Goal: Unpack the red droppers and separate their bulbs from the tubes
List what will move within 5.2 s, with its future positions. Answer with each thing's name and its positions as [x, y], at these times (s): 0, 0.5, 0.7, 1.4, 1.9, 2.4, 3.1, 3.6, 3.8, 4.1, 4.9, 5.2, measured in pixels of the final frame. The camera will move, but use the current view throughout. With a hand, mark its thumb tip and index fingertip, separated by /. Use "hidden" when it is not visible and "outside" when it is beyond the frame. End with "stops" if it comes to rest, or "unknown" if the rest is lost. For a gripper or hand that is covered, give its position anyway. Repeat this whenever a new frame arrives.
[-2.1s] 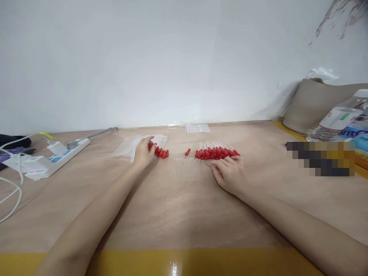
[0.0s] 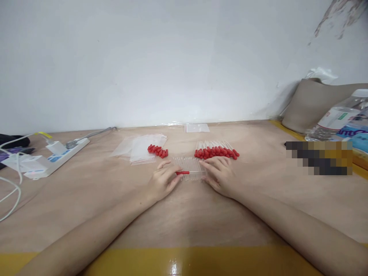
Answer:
red rubber dropper bulb: [183, 172] [190, 181] [190, 183] [166, 168] [154, 160] [161, 162] [166, 163] stops
clear glass dropper tube: [197, 172] [197, 181] [197, 182] [200, 175] [208, 164] [206, 169] hidden hidden hidden hidden hidden hidden
red rubber dropper bulb: hidden hidden hidden [196, 154] [196, 154] [196, 154] [196, 154] [196, 153] [197, 152] [186, 152] [182, 174] [181, 175]
clear glass dropper tube: hidden hidden hidden hidden hidden hidden hidden hidden [200, 145] [195, 145] [194, 172] [190, 175]
left hand: [180, 176]/[183, 171] [193, 183]/[194, 180] [192, 183]/[191, 184] [178, 177]/[178, 184] [157, 162]/[158, 158] [162, 166]/[165, 163] [172, 163]/[174, 160] [201, 155]/[201, 152] [200, 153]/[201, 151] [185, 155]/[186, 153] [174, 176]/[180, 174] [184, 180]/[186, 170]
right hand: [204, 176]/[201, 163] [199, 182]/[198, 181] [198, 183]/[198, 182] [211, 177]/[204, 178] [216, 168]/[213, 168] [209, 175]/[207, 171] [204, 181]/[203, 173] [204, 180]/[202, 171] [205, 179]/[203, 170] [207, 175]/[206, 167] [197, 176]/[194, 167] [193, 176]/[193, 177]

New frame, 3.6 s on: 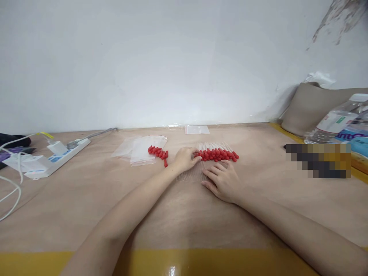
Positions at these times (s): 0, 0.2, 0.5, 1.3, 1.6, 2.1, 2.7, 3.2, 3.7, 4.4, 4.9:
red rubber dropper bulb: [196, 154] [197, 153] [186, 154] [182, 175] [181, 176] [184, 183] [181, 186] [153, 164] [152, 163] [159, 164] [161, 165]
clear glass dropper tube: hidden [200, 147] [196, 147] [194, 174] [190, 177] [190, 183] [189, 186] [199, 160] [203, 163] [202, 170] hidden
left hand: [200, 157]/[201, 154] [200, 154]/[201, 153] [185, 157]/[186, 155] [174, 177]/[180, 175] [184, 181]/[186, 172] [186, 183]/[184, 183] [183, 187]/[182, 189] [159, 162]/[160, 158] [156, 162]/[159, 161] [161, 166]/[164, 161] [162, 167]/[164, 162]
right hand: [204, 181]/[202, 172] [205, 180]/[203, 171] [207, 176]/[205, 168] [197, 177]/[194, 169] [192, 178]/[193, 178] [192, 183]/[193, 182] [200, 184]/[188, 190] [208, 168]/[201, 160] [209, 167]/[205, 166] [205, 172]/[202, 171] [199, 181]/[199, 174]

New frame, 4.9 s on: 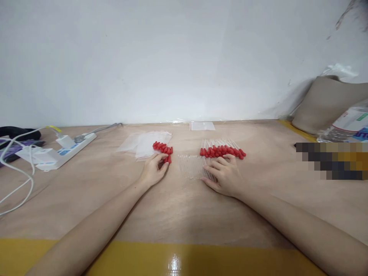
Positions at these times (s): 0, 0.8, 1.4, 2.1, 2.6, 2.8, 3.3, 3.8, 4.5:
red rubber dropper bulb: [202, 153] [203, 151] [190, 156] [186, 175] [189, 178] [189, 179] [168, 164] [152, 154] [162, 160]
clear glass dropper tube: hidden hidden [204, 153] [196, 175] [196, 177] [196, 179] [195, 183] [210, 160] [210, 168]
left hand: [167, 162]/[169, 157] [203, 153]/[198, 152] [187, 158]/[186, 157] [190, 179]/[191, 169] [191, 178]/[192, 177] [190, 178]/[191, 179] [186, 181]/[184, 187] [156, 154]/[155, 150] [161, 156]/[161, 157]
right hand: [205, 178]/[204, 170] [206, 176]/[205, 170] [212, 162]/[214, 149] [200, 176]/[198, 175] [200, 178]/[199, 177] [201, 179]/[199, 178] [209, 182]/[198, 186] [217, 163]/[212, 161] [212, 169]/[212, 168]

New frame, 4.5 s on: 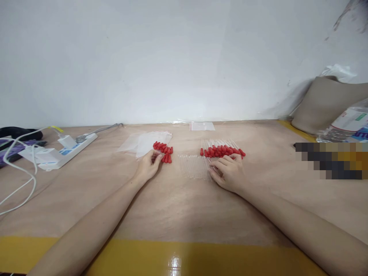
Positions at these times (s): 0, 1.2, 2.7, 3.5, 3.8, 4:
red rubber dropper bulb: [202, 152] [203, 151] [187, 174] [186, 180] hidden hidden
clear glass dropper tube: hidden hidden [195, 174] [194, 181] [194, 178] [210, 159]
left hand: [162, 156]/[161, 157] [205, 150]/[198, 156] [189, 175]/[190, 172] [186, 179]/[186, 182] [181, 177]/[180, 183] [165, 159]/[168, 161]
right hand: [211, 168]/[212, 167] [207, 174]/[210, 166] [198, 174]/[198, 175] [204, 178]/[198, 180] [209, 177]/[202, 180] [217, 164]/[213, 160]

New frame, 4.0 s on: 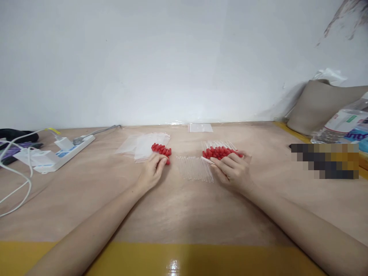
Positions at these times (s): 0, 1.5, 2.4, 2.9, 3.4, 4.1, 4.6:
clear glass dropper tube: [208, 160] [211, 170] hidden hidden hidden hidden hidden
red rubber dropper bulb: hidden [205, 155] [207, 152] [203, 150] [182, 169] [186, 178] [186, 181]
clear glass dropper tube: hidden hidden hidden [209, 144] [195, 167] [193, 177] [192, 182]
left hand: [163, 161]/[166, 163] [159, 156]/[157, 158] [214, 156]/[211, 152] [205, 153]/[206, 149] [177, 174]/[173, 167] [188, 177]/[189, 176] [186, 180]/[188, 182]
right hand: [215, 166]/[211, 162] [216, 173]/[213, 173] [218, 173]/[209, 164] [220, 167]/[214, 162] [203, 173]/[199, 160] [197, 177]/[198, 179] [198, 182]/[196, 181]

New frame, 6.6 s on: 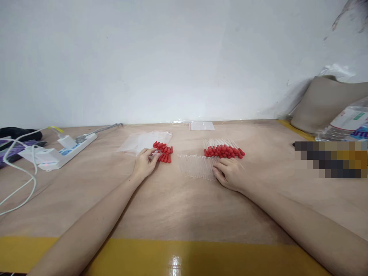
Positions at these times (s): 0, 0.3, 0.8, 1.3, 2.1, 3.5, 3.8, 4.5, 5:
red rubber dropper bulb: hidden hidden [207, 150] [191, 153] [188, 168] [149, 148] [148, 150] [153, 154] [154, 155]
clear glass dropper tube: hidden hidden [211, 143] [200, 145] [199, 168] [210, 153] [214, 156] [222, 167] hidden
left hand: [159, 154]/[158, 150] [167, 155]/[168, 151] [213, 150]/[208, 151] [190, 156]/[187, 158] [189, 170]/[190, 162] [149, 149]/[152, 143] [152, 150]/[151, 145] [155, 152]/[156, 152] [194, 158]/[194, 155]
right hand: [215, 168]/[215, 169] [218, 168]/[213, 166] [217, 169]/[211, 163] [223, 158]/[219, 156] [205, 169]/[204, 168] [217, 158]/[211, 152] [223, 161]/[217, 157] [226, 169]/[224, 168] [223, 173]/[221, 172]

